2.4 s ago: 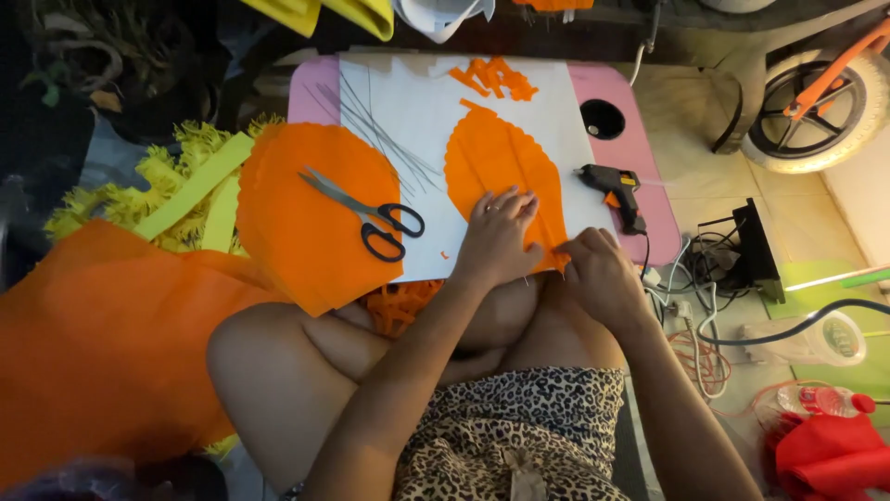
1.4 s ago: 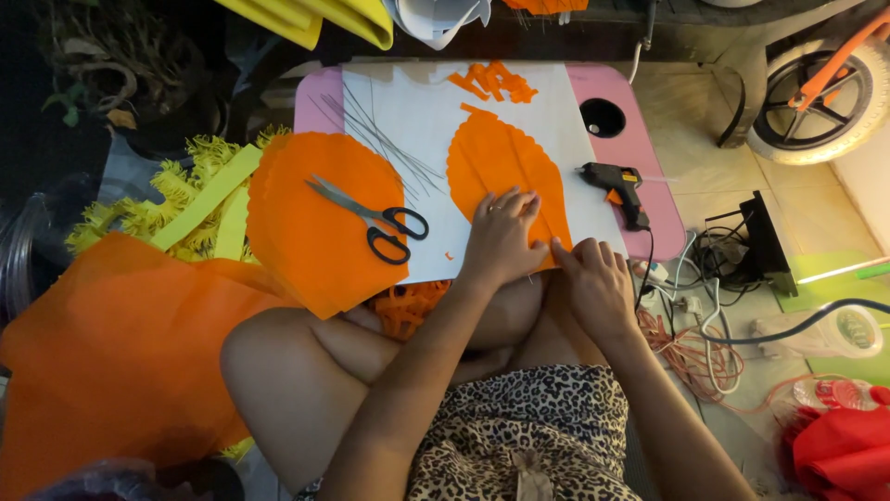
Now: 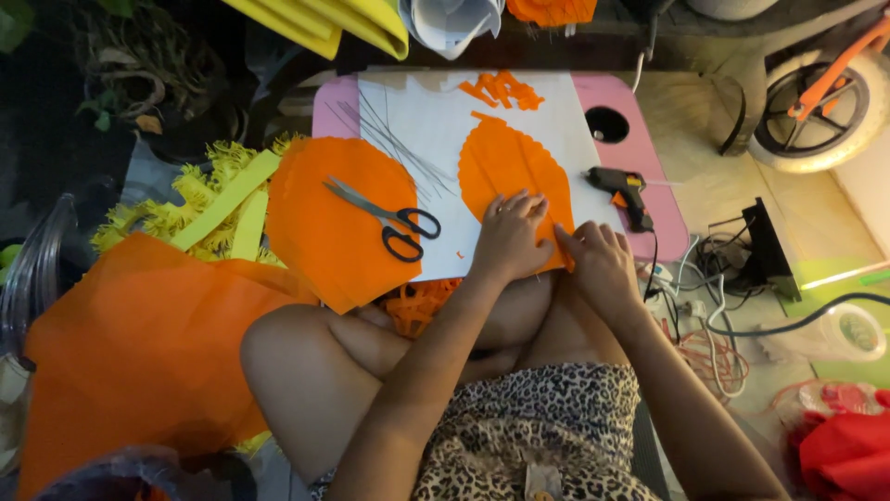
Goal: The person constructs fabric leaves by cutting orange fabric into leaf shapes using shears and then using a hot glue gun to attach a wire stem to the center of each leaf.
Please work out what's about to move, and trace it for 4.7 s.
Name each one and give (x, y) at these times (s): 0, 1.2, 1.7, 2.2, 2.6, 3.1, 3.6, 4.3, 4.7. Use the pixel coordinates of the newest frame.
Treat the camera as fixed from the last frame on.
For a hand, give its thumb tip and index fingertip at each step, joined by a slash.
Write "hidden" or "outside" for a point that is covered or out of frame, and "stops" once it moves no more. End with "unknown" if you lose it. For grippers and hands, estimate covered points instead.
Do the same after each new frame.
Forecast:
orange fabric leaf with wire ribs: (515, 184) (515, 184) (515, 184) (515, 184) (530, 200) (541, 197) (543, 211) stops
black-handled scissors: (385, 217) (385, 217) (385, 217) (385, 217) (385, 217) (385, 217) (385, 217) (392, 232) (463, 260)
left hand: (544, 242)/(547, 206) (526, 172)/(524, 146) (506, 171)/(524, 149) (414, 190)/(422, 174) (400, 202)/(405, 188) (392, 214)/(400, 199) (387, 340)/(392, 317) (356, 349)/(365, 329) (468, 350)/(476, 356)
right hand: (574, 252)/(560, 237) (582, 269)/(566, 258) (571, 268)/(570, 248) (581, 262)/(580, 255) (587, 261)/(591, 264) (575, 264)/(588, 259) (450, 259)/(444, 242) (406, 257)/(398, 227) (498, 290)/(465, 262)

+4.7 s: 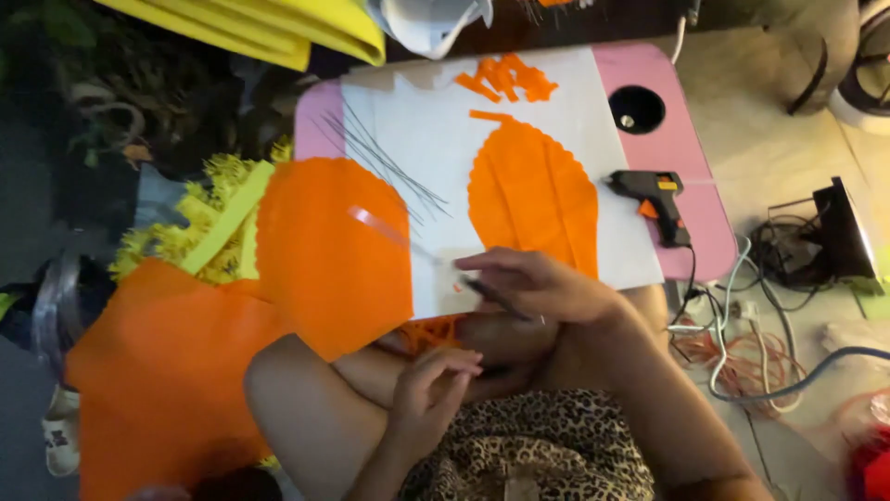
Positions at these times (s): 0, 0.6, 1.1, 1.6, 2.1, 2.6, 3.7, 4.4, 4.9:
black-handled scissors: (452, 271) (665, 328) (646, 348) (626, 336) (625, 334) (626, 334) (594, 396) (432, 309) (379, 268)
tiny orange fabric scrap: (458, 288) (458, 288) (458, 288) (458, 288) (458, 288) (458, 288) (444, 311) hidden hidden
left hand: (467, 366)/(478, 370) (568, 326)/(570, 321) (558, 321)/(553, 322) (556, 322)/(552, 322) (556, 320)/(551, 323) (554, 321)/(549, 324) (440, 313)/(451, 301) (305, 389)/(288, 386) unknown
right hand: (499, 297)/(462, 264) (677, 375)/(677, 333) (674, 375)/(660, 339) (661, 360)/(628, 324) (646, 353)/(615, 317) (657, 354)/(606, 318) (597, 418)/(600, 389) (454, 349)/(455, 303) (389, 291)/(392, 277)

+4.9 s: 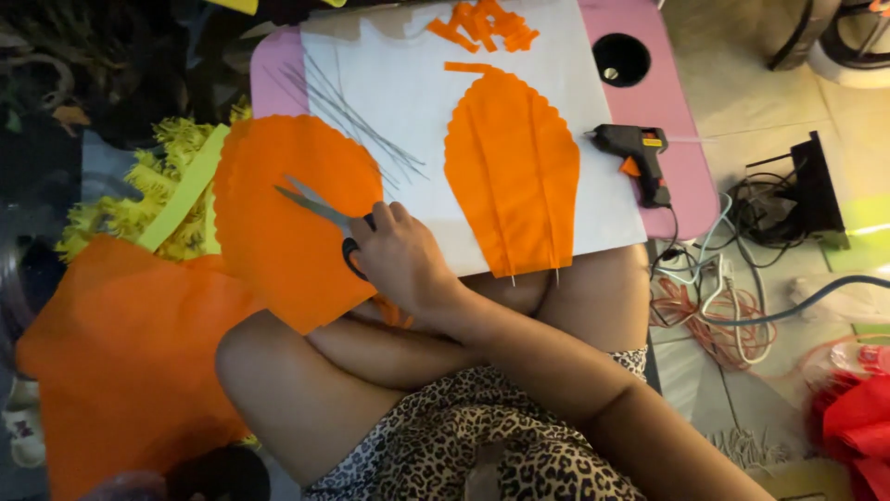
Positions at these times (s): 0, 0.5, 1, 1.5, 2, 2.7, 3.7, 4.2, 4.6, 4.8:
black hot glue gun: (634, 150) (634, 150) (622, 150) (670, 138) (650, 249) (607, 299) (601, 295) (626, 308) (634, 294) (634, 279)
right hand: (361, 252)/(363, 236) (566, 247)/(558, 233) (623, 195)/(653, 183) (667, 196)/(681, 174) (653, 276)/(648, 273) (605, 320)/(615, 311) (603, 321)/(620, 312) (623, 329)/(630, 323) (624, 310)/(622, 307) (629, 302)/(636, 291)

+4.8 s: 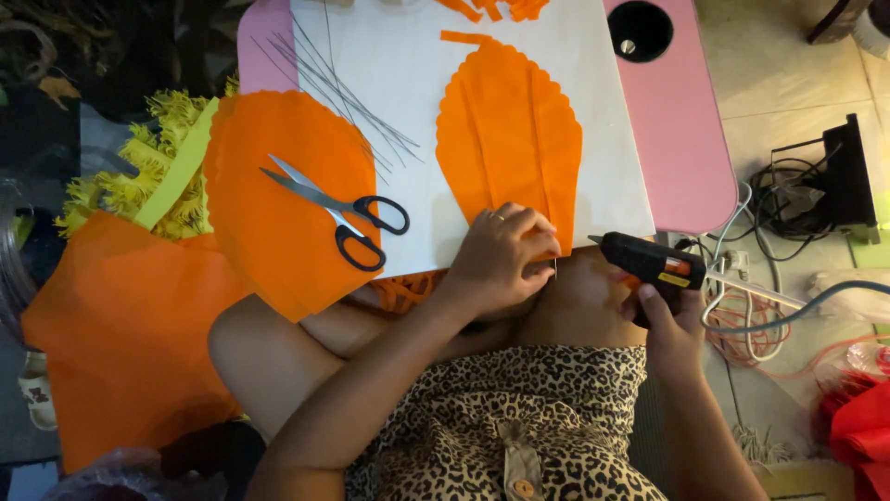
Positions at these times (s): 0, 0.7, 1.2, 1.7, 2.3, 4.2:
orange fabric leaf with wire ribs: (509, 145) (571, 127) (459, 137) (540, 122) (694, 15) (693, 99)
black hot glue gun: (654, 264) (689, 192) (703, 110) (699, 205) stops
left hand: (546, 270)/(551, 253) (544, 216)/(539, 223) (351, 227)/(338, 229) (382, 204)/(376, 198) (503, 238)/(465, 228) unknown
right hand: (645, 288)/(653, 277) (667, 214)/(707, 210) (685, 123)/(700, 147) (479, 322)/(459, 258) (615, 226)/(602, 224) (671, 250)/(661, 239)

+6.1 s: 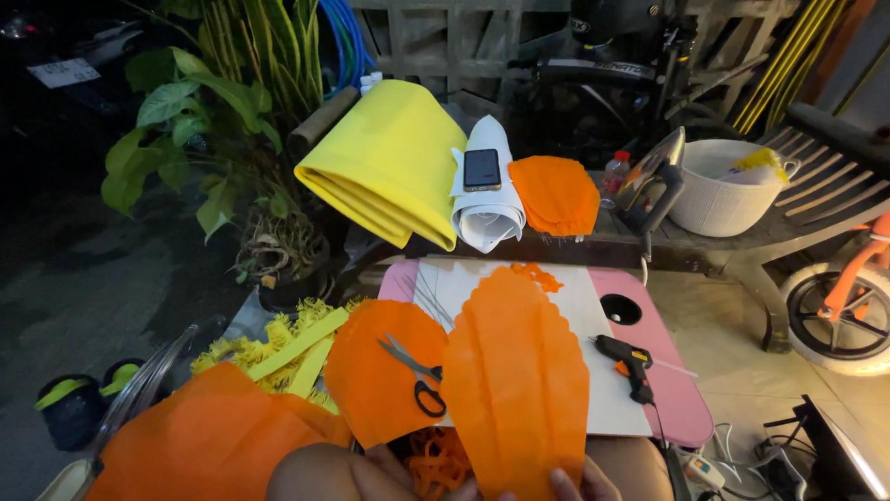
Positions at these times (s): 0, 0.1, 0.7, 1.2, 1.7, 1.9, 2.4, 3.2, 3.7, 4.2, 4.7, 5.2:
orange fabric leaf with wire ribs: (516, 383) (512, 386) (556, 329) (518, 366) (515, 368) (515, 367) (515, 378) (510, 373) (499, 349) (524, 367) (548, 340) (554, 339)
right hand: (551, 457)/(558, 450) (545, 469)/(549, 457) (577, 453)/(574, 427) (565, 456)/(562, 436) (562, 459)/(566, 439) (559, 459)/(564, 439) (557, 464)/(561, 443) (556, 459)/(555, 439) (576, 460)/(536, 454) (566, 459)/(559, 453) (582, 447)/(583, 443) (582, 448)/(589, 442)

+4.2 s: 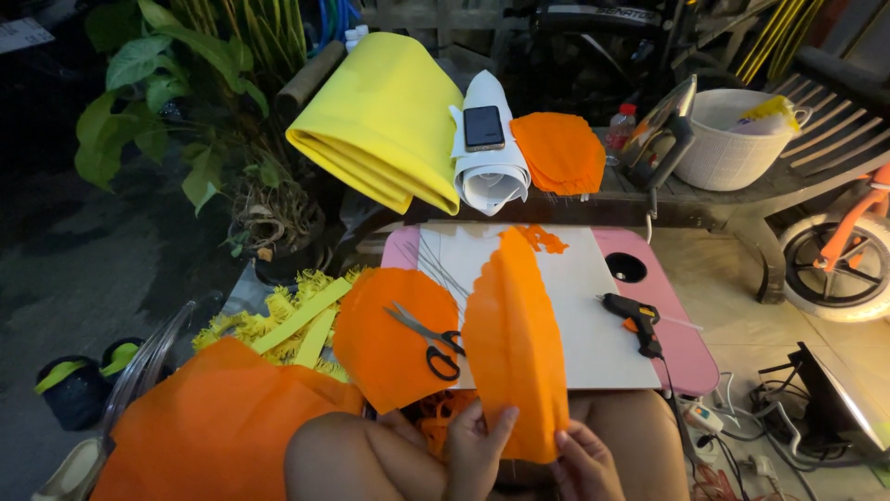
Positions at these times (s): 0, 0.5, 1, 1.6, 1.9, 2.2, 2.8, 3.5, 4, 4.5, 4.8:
orange fabric leaf with wire ribs: (516, 345) (540, 318) (546, 317) (536, 330) (541, 331) (548, 327) (547, 332) (560, 334) (568, 336) (572, 338) (561, 339)
left hand: (511, 406)/(505, 421) (539, 423)/(534, 412) (536, 423)/(526, 419) (532, 418)/(524, 419) (529, 416)/(525, 422) (542, 427)/(525, 447) (551, 434)/(535, 455) (528, 419)/(503, 449) (537, 425)/(513, 455) (554, 435)/(552, 435) (551, 438)/(531, 433)
right hand: (560, 435)/(553, 429) (577, 424)/(577, 420) (577, 425)/(583, 419) (571, 430)/(573, 428) (575, 431)/(576, 439) (569, 434)/(570, 431) (561, 440)/(563, 435) (568, 439)/(566, 421) stops

